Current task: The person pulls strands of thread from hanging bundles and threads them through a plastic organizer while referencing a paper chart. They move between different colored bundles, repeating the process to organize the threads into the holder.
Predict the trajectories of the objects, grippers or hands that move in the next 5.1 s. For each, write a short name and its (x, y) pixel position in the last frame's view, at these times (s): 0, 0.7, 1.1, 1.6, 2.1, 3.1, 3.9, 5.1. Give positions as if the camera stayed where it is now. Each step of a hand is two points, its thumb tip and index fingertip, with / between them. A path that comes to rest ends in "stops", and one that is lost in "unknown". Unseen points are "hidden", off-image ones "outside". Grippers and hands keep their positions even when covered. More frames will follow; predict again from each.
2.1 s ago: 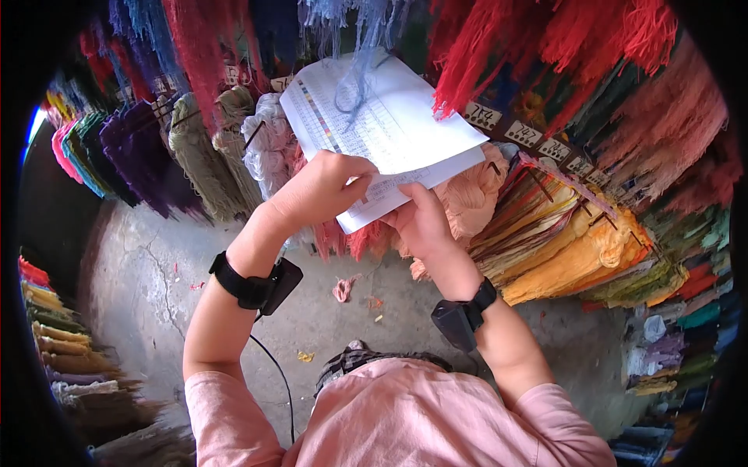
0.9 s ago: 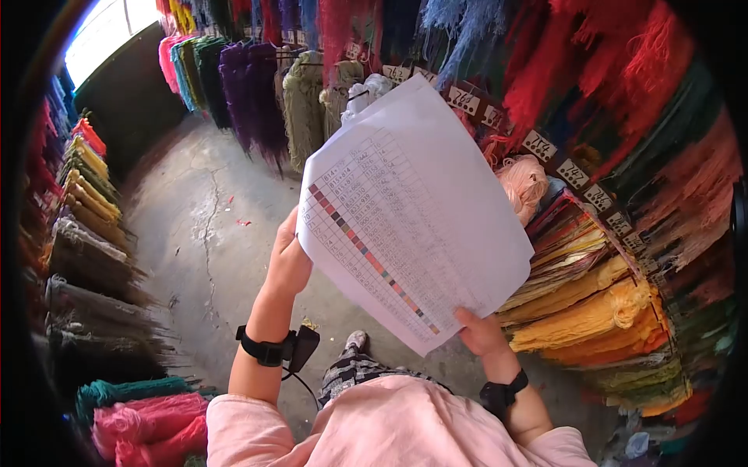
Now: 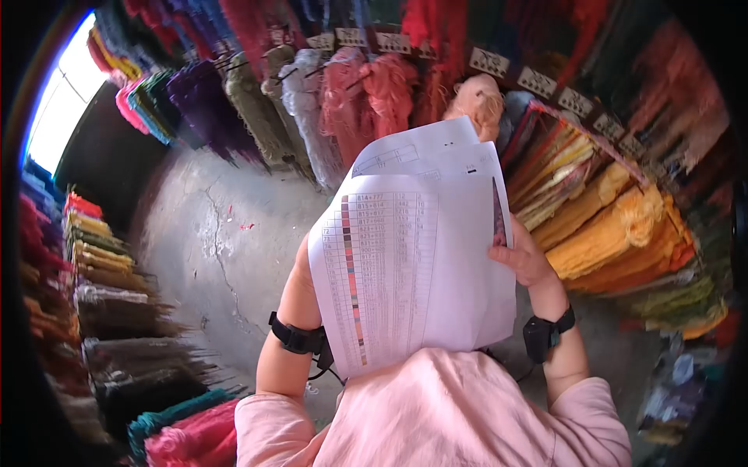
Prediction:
white printed paper chart sheets: (414, 255) (448, 230) (416, 213) (430, 255) (560, 400) (670, 430) hidden (728, 278)
pink plastic thread organizer: (590, 138) (590, 138) (576, 127) (575, 130) (628, 395) (669, 436) (711, 374) (722, 253)
left hand: (316, 247)/(344, 239) (389, 207)/(388, 188) (354, 198)/(361, 187) (396, 237)/(405, 233) (564, 373)/(571, 376) (682, 414)/(681, 414) unknown
right hand: (491, 254)/(481, 212) (496, 263)/(490, 246) (624, 143)/(622, 134) (626, 158)/(628, 128) (611, 440)/(636, 432) (652, 453)/(657, 449) unknown

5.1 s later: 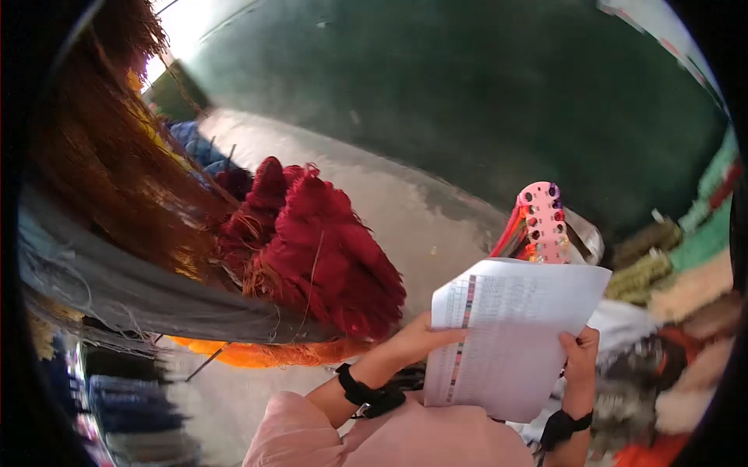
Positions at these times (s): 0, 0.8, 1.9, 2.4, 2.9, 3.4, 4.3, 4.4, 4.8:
white printed paper chart sheets: (508, 336) (434, 170) (280, 86) (214, 87) (200, 138) (179, 152) (172, 142) (173, 142) (182, 129)
pink plastic thread organizer: (543, 228) (381, 117) (233, 82) (208, 112) (180, 154) (175, 171) (181, 157) stops
dark maroon thread strand: hidden hidden hidden hidden hidden hidden (256, 201) (257, 203) (284, 187)
left hand: (464, 333)/(472, 317) (412, 168)/(413, 170) (261, 179)/(257, 186) (254, 201)/(254, 206) (266, 195)/(265, 201) (261, 199)/(261, 204) (259, 198)/(260, 204) (260, 199)/(260, 204) (298, 178)/(297, 176)
right hand: (561, 335)/(556, 331) (456, 123)/(456, 124) (275, 64)/(275, 63) (198, 67)/(191, 70) (177, 140)/(177, 142) (159, 141)/(157, 147) (162, 131)/(164, 133) (163, 129)/(164, 132) (172, 99)/(168, 101)

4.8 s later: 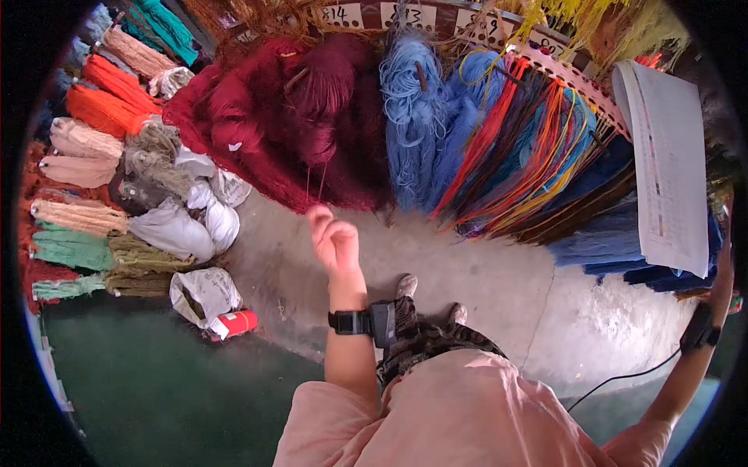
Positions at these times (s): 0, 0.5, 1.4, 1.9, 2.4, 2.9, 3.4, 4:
white printed paper chart sheets: (669, 163) (669, 163) (669, 163) (669, 163) (669, 163) (669, 163) (669, 163) (681, 195)
dark maroon thread strand: (318, 189) (320, 292) (462, 332) (626, 351) (648, 342) (622, 364) (646, 334) (684, 324)
left hand: (311, 218)/(306, 216) (333, 421)/(331, 420) (376, 407)/(376, 405) (625, 364)/(632, 347) (650, 352)/(646, 349) (650, 355)/(651, 353) (658, 314)/(657, 308) (681, 246)/(679, 239)
right hand: (732, 206)/(733, 199) (696, 337)/(697, 324) (519, 365)/(516, 364) (632, 352)/(631, 344) (645, 340)/(640, 339) (626, 342)/(625, 339) (643, 340)/(649, 315) (685, 342)/(686, 338)

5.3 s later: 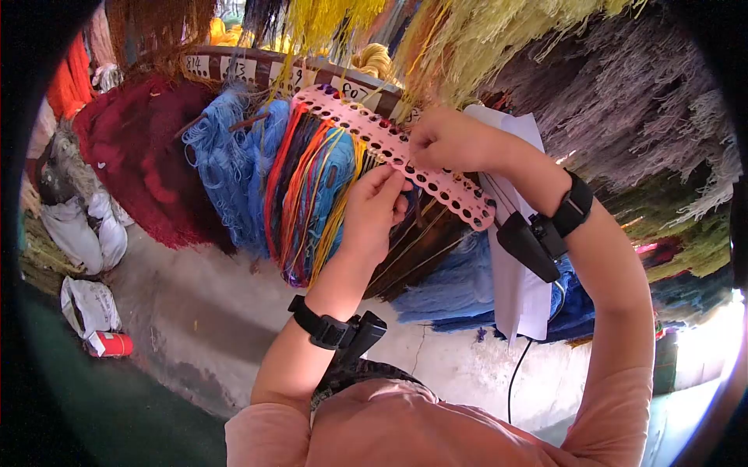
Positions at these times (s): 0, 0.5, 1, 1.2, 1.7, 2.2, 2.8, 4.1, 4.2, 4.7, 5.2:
white printed paper chart sheets: (517, 222) (517, 222) (517, 222) (517, 222) (517, 222) (517, 222) (474, 216) (622, 275) (626, 277) (643, 313) (642, 298)
pink plastic thread organizer: (395, 152) (396, 153) (403, 161) (407, 163) (406, 167) (406, 158) (476, 412) (616, 363) (617, 362) (627, 379) (654, 338)
dark maroon thread strand: (404, 167) (395, 173) (391, 201) (415, 181) (314, 233) hidden hidden hidden hidden hidden hidden
left hand: (400, 175)/(403, 177) (380, 182)/(386, 181) (369, 219)/(392, 200) (413, 192)/(426, 182) (212, 278)/(231, 286) (309, 324)/(313, 311) (432, 294)/(440, 242) unknown
right hand: (420, 162)/(426, 160) (421, 168)/(428, 167) (431, 193)/(436, 190) (431, 198)/(435, 199) (427, 206)/(425, 194) (426, 197)/(424, 154) (514, 463)/(524, 418) unknown

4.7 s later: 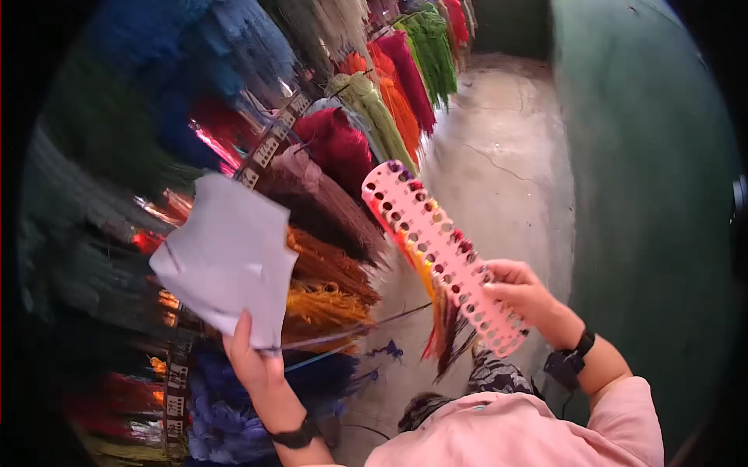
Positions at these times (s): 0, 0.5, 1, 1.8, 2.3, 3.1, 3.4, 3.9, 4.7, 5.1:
white printed paper chart sheets: (228, 259) (260, 170) (260, 198) (258, 208) stops
pink plastic thread organizer: (442, 257) (394, 61) (311, 121) (318, 115) stops
crimson pink thread strand: hidden hidden hidden hidden (363, 200) (420, 257) (567, 338) (452, 273) (389, 136) (382, 104)
left hand: (240, 300)/(236, 290) (270, 186)/(270, 187) (272, 222)/(275, 213) (375, 211)/(374, 213) (365, 197)/(364, 201) (466, 273)/(468, 274) (587, 355)/(588, 356) (435, 271)/(435, 278) (378, 130)/(376, 135) (377, 106)/(376, 108)
right hand: (492, 281)/(476, 262) (428, 51)/(416, 50) (321, 102)/(314, 106) (389, 120)/(377, 123) (392, 154)/(382, 157) (350, 193)/(335, 174) (346, 197)/(333, 179) (381, 163)/(370, 160) (391, 134)/(363, 139) (390, 101)/(383, 100)

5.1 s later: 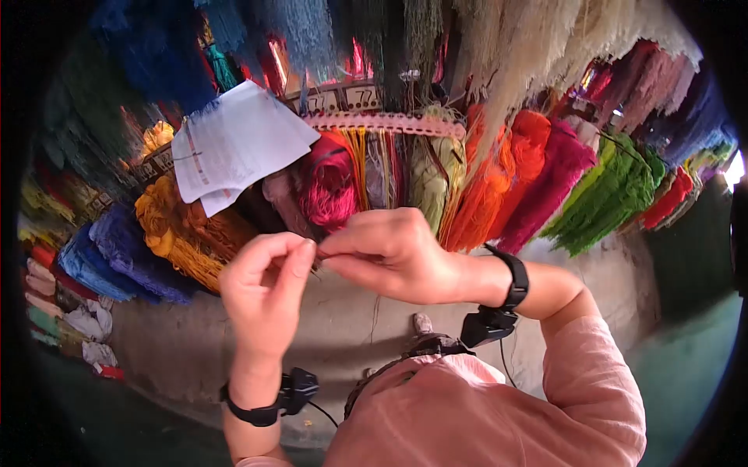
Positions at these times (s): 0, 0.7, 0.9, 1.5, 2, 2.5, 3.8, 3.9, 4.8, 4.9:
white printed paper chart sheets: (236, 145) (236, 145) (236, 145) (236, 145) (236, 145) (236, 145) (236, 145) (236, 145) (263, 202) (254, 200)
pink plastic thread organizer: (383, 123) (384, 121) (385, 122) (384, 118) (379, 124) (379, 121) (355, 122) (353, 121) (332, 122) (332, 122)
crimson pink thread strand: (318, 255) (418, 129) (412, 127) (413, 129) (396, 127) (398, 136) hidden hidden hidden hidden
left hand: (308, 248)/(307, 247) (416, 147)/(415, 139) (410, 144)/(410, 136) (399, 139)/(399, 134) (393, 138)/(395, 134) (395, 145)/(397, 141) (250, 329)/(257, 326) (197, 279)/(212, 275) (230, 287)/(236, 269) (241, 292)/(246, 280)
right hand: (337, 261)/(328, 250) (424, 116)/(424, 115) (423, 114)/(423, 113) (424, 117)/(424, 117) (405, 119)/(406, 118) (415, 126)/(421, 127) (424, 149)/(417, 139) (424, 148)/(415, 134) (332, 192)/(335, 173) (323, 212)/(327, 180)

